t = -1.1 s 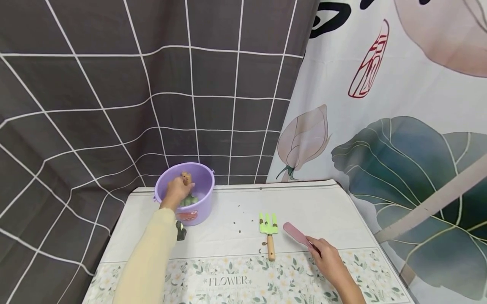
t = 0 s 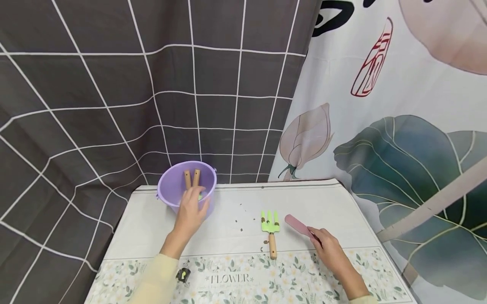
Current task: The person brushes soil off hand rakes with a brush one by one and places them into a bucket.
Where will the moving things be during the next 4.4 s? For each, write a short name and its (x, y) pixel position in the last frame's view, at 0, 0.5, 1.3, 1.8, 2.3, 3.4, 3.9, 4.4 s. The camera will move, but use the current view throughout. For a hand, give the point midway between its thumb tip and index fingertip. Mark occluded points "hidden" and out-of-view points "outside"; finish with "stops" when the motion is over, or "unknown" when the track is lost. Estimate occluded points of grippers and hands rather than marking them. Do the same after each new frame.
pink brush: (302, 228) (301, 228) (300, 230) (300, 229) (298, 231) (298, 231) (290, 229) (279, 217)
green hand rake with wooden handle: (271, 232) (271, 232) (271, 232) (270, 232) (271, 232) (266, 228) (259, 223) (256, 215)
left hand: (209, 194) (230, 213) (265, 235) (277, 244) (277, 247) (271, 240) (264, 231) (262, 226)
right hand: (313, 234) (313, 234) (312, 235) (311, 236) (309, 236) (309, 236) (299, 233) (288, 220)

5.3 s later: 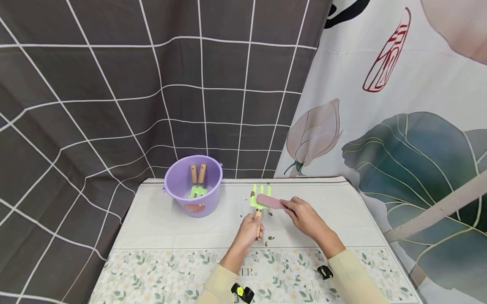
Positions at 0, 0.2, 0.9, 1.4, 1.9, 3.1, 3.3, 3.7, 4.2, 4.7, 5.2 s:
pink brush: (275, 203) (276, 201) (280, 195) (276, 204) (282, 194) (285, 195) (278, 203) (278, 205) (282, 196) (273, 208) (274, 202)
right hand: (286, 206) (286, 204) (289, 199) (286, 207) (291, 198) (294, 199) (289, 206) (288, 209) (292, 199) (283, 210) (284, 205)

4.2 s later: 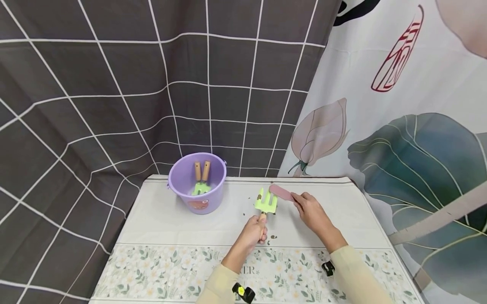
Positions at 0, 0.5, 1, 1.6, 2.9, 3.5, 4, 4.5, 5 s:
pink brush: (286, 195) (276, 207) (278, 202) (283, 194) (282, 200) (285, 189) (280, 200) (280, 202) (289, 193)
right hand: (296, 199) (286, 209) (288, 204) (292, 198) (292, 203) (295, 193) (289, 203) (289, 205) (298, 198)

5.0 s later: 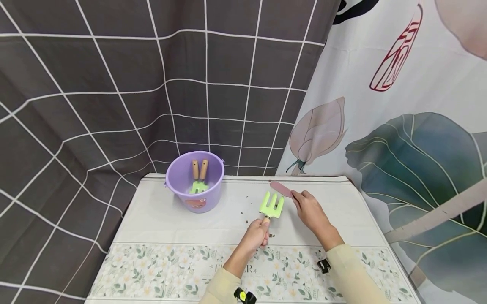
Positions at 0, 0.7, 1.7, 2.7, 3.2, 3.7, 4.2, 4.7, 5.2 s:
pink brush: (287, 192) (294, 197) (290, 208) (279, 210) (283, 197) (279, 199) (271, 208) (271, 204) (272, 201)
right hand: (296, 197) (305, 203) (300, 212) (290, 213) (293, 200) (290, 202) (281, 210) (280, 207) (280, 202)

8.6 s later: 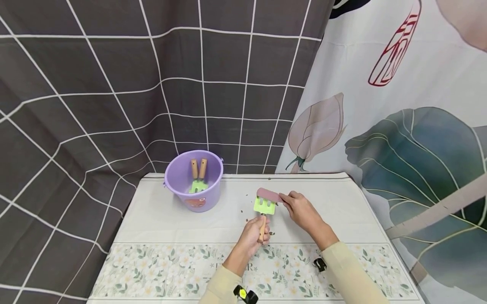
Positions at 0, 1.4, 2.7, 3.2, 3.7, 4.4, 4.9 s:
pink brush: (275, 197) (276, 200) (270, 207) (271, 204) (275, 198) (273, 205) (269, 206)
right hand: (285, 200) (286, 203) (281, 209) (281, 206) (284, 200) (284, 207) (278, 208)

